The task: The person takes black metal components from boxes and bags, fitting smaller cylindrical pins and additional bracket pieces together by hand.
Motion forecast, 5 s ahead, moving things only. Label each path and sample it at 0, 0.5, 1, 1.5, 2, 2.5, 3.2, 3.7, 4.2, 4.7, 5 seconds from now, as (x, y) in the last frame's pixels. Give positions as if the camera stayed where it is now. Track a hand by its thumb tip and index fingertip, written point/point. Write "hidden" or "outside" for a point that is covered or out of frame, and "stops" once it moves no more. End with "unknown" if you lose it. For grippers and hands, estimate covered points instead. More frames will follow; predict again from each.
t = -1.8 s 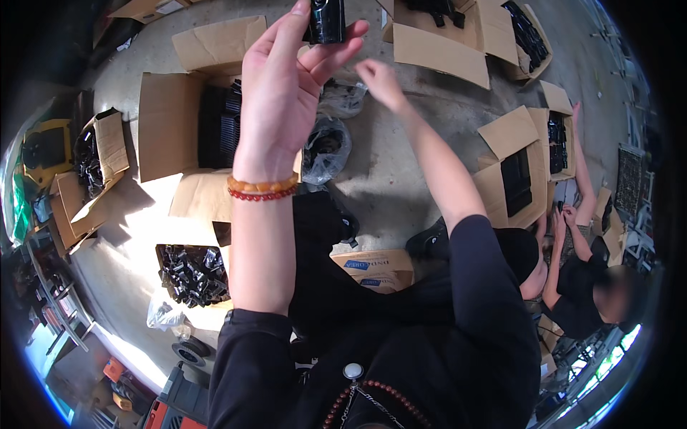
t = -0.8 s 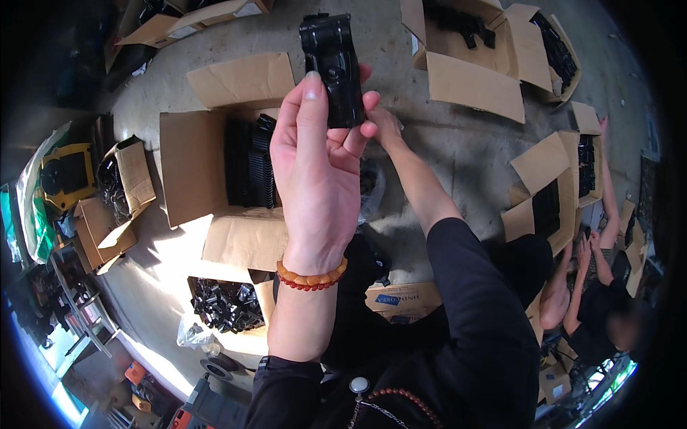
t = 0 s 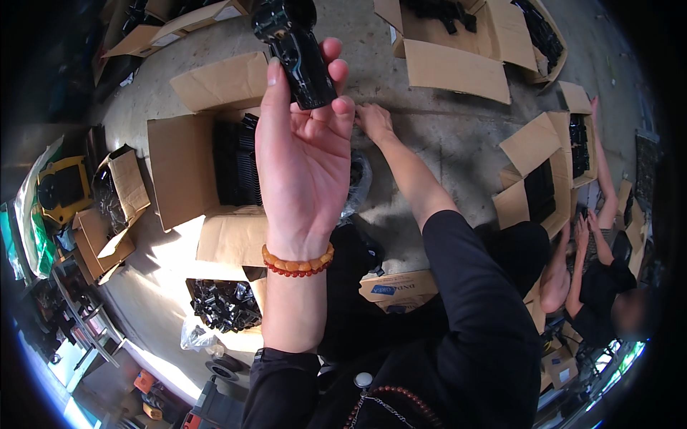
black metal pipe clamp joint: (295, 54) (343, 50) (540, 164) (550, 257) (555, 264) (551, 263) (548, 265) (545, 272) (537, 264) stops
left hand: (263, 76)/(304, 42) (316, 65)/(357, 47) (528, 168)/(534, 166) (547, 282)/(545, 251) (552, 288)/(550, 255) (546, 286)/(542, 265) (541, 285)/(543, 249) (538, 289)/(540, 263) (532, 284)/(534, 254) stops
right hand: (358, 120)/(359, 113) (355, 113)/(355, 106) (533, 130)/(534, 114) (548, 266)/(560, 261) (548, 275)/(560, 266) (545, 272)/(556, 264) (543, 281)/(559, 269) (538, 287)/(554, 273) (532, 276)/(543, 255) (535, 286)/(550, 266) (537, 285)/(554, 259)

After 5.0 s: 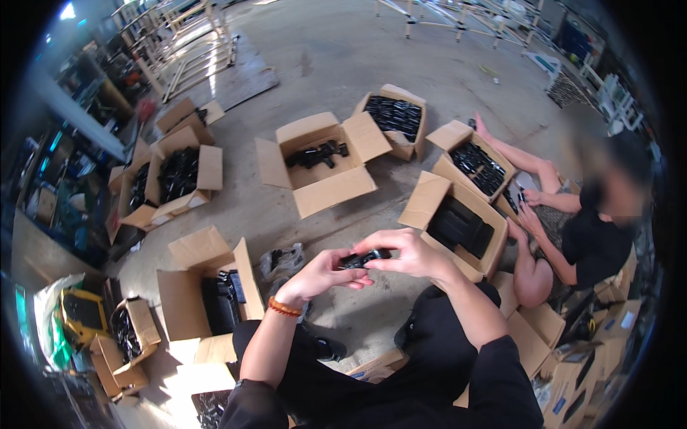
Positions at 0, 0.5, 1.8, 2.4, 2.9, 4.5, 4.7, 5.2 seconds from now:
black metal pipe clamp joint: (363, 258) (362, 257) (362, 255) (358, 252) (378, 271) hidden hidden hidden
left hand: (363, 271)/(370, 260) (363, 271)/(370, 258) (361, 269)/(367, 255) (357, 267)/(361, 252) (331, 264)/(317, 247) (224, 302)/(221, 298) (245, 308)/(241, 299) (248, 305)/(250, 303)
right hand: (370, 270)/(360, 245) (365, 267)/(366, 251) (364, 267)/(361, 247) (363, 257)/(361, 225) (375, 267)/(378, 267) (288, 270)/(290, 269) (301, 277)/(302, 276) (321, 280)/(323, 280)

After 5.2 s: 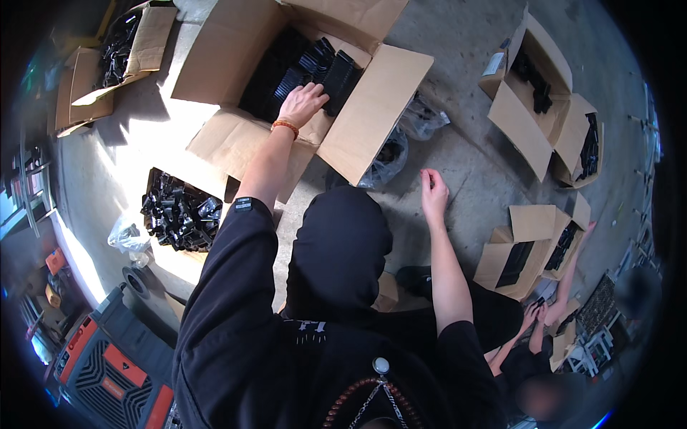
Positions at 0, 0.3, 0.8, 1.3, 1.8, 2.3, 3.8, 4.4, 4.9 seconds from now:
black metal clamp bracket: hidden hidden (272, 107) (232, 195) (516, 281) (538, 317) (541, 310) (541, 322) (539, 331)
small black cylindrical pin: hidden hidden hidden hidden (545, 229) (564, 318) (569, 327) (563, 332) (558, 337)
left hand: (318, 103)/(322, 102) (315, 119)/(322, 111) (269, 118)/(266, 107) (228, 228)/(233, 155) (491, 313)/(517, 267) (526, 327)/(545, 305) (544, 316)/(547, 303) (533, 329)/(553, 310) (522, 336)/(548, 315)
right hand: (426, 173)/(425, 172) (417, 155)/(417, 155) (384, 156)/(384, 153) (377, 156)/(378, 155) (538, 239)/(533, 231) (559, 320)/(561, 316) (565, 329)/(566, 322) (558, 331)/(564, 330) (554, 336)/(560, 336)

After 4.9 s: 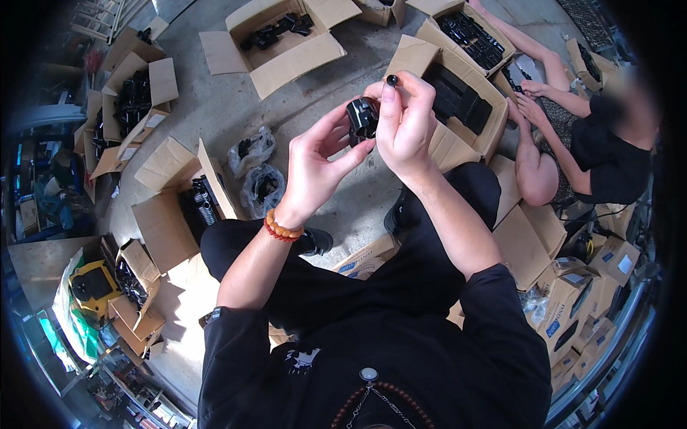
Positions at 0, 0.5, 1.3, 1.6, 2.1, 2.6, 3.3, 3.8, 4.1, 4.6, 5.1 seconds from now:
black metal clamp bracket: (361, 119) (356, 121) (357, 121) (358, 121) (358, 123) (333, 116) (332, 123) (329, 116) (329, 117) (338, 112) (328, 105)
black metal clamp bracket: (370, 119) (365, 122) (367, 121) (368, 121) (367, 123) (339, 114) (340, 122) (334, 115) (335, 116) (345, 110) (333, 106)
small black cylindrical pin: (392, 80) (387, 92) (391, 86) (389, 88) (390, 91) (389, 60) (348, 107) (341, 117) (346, 124) (345, 116) (344, 109)
left hand: (370, 144)/(355, 99) (366, 149)/(351, 98) (367, 149)/(353, 101) (366, 151)/(354, 102) (367, 151)/(355, 103) (331, 121)/(344, 95) (312, 125)/(345, 106) (317, 117)/(337, 87) (325, 130)/(331, 85) (338, 141)/(330, 82) (333, 127)/(320, 86)
right hand: (385, 90)/(394, 76) (378, 100)/(390, 84) (374, 95)/(388, 83) (373, 97)/(385, 85) (380, 100)/(390, 84) (384, 76)/(379, 66) (345, 125)/(339, 107) (351, 127)/(346, 111) (350, 132)/(346, 116) (348, 122)/(348, 98) (368, 96)/(349, 93)

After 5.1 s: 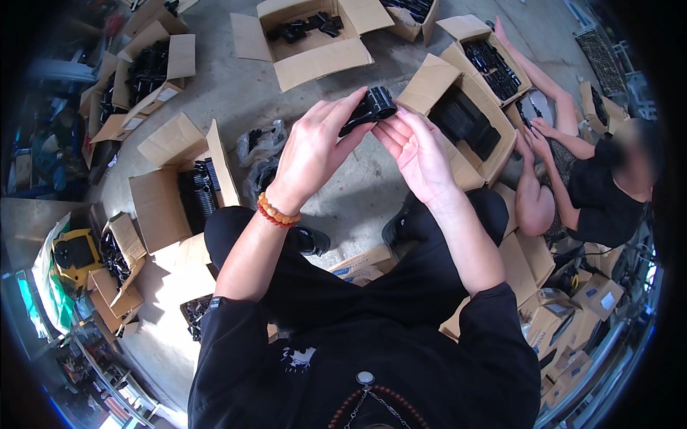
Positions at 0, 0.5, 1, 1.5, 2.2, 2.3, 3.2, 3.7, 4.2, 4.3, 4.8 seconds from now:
black metal clamp bracket: (367, 109) (367, 104) (369, 106) (366, 115) (365, 111) (364, 109) (352, 114) (350, 113) (345, 116) (345, 116) (345, 110)
black metal clamp bracket: (372, 112) (373, 107) (377, 108) (377, 116) (372, 114) (370, 111) (358, 115) (356, 114) (348, 118) (349, 118) (349, 111)
left hand: (368, 131)/(364, 90) (350, 105)/(370, 95) (364, 114)/(371, 90) (378, 143)/(368, 88) (379, 137)/(366, 85) (378, 134)/(363, 83) (355, 127)/(350, 80) (351, 120)/(343, 87) (342, 108)/(336, 92) (340, 108)/(336, 91) (337, 111)/(336, 93)
right hand: (405, 108)/(385, 101) (386, 120)/(392, 105) (388, 123)/(393, 108) (394, 128)/(395, 115) (393, 132)/(384, 114) (391, 134)/(382, 111) (374, 145)/(375, 115) (373, 150)/(378, 112) (352, 155)/(360, 113) (356, 152)/(363, 111) (358, 148)/(365, 106)

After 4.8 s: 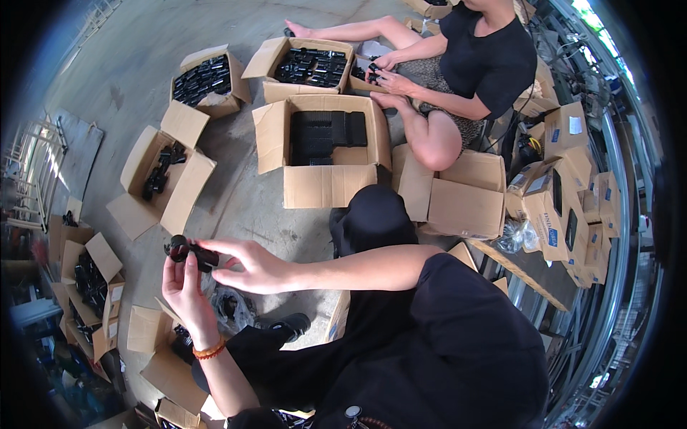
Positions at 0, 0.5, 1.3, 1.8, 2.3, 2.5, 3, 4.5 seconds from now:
black metal clamp bracket: (191, 253) (200, 246) (198, 249) (192, 246) (199, 240) (197, 239) (147, 262) (141, 273)
black metal clamp bracket: (194, 251) (202, 244) (201, 247) (194, 245) (200, 239) (198, 238) (146, 261) (140, 272)
left hand: (189, 258)/(181, 244) (200, 254)/(189, 236) (200, 254)/(178, 235) (185, 262)/(196, 245) (203, 255)/(205, 239) (197, 255)/(198, 240) (147, 271)/(160, 259) (142, 280)/(146, 276)
right hand: (217, 272)/(198, 239) (216, 264)/(202, 239) (215, 266)/(202, 241) (211, 246)/(190, 237) (219, 239)/(201, 233) (213, 241)/(201, 230) (222, 217)/(224, 213) (207, 273)/(203, 269)

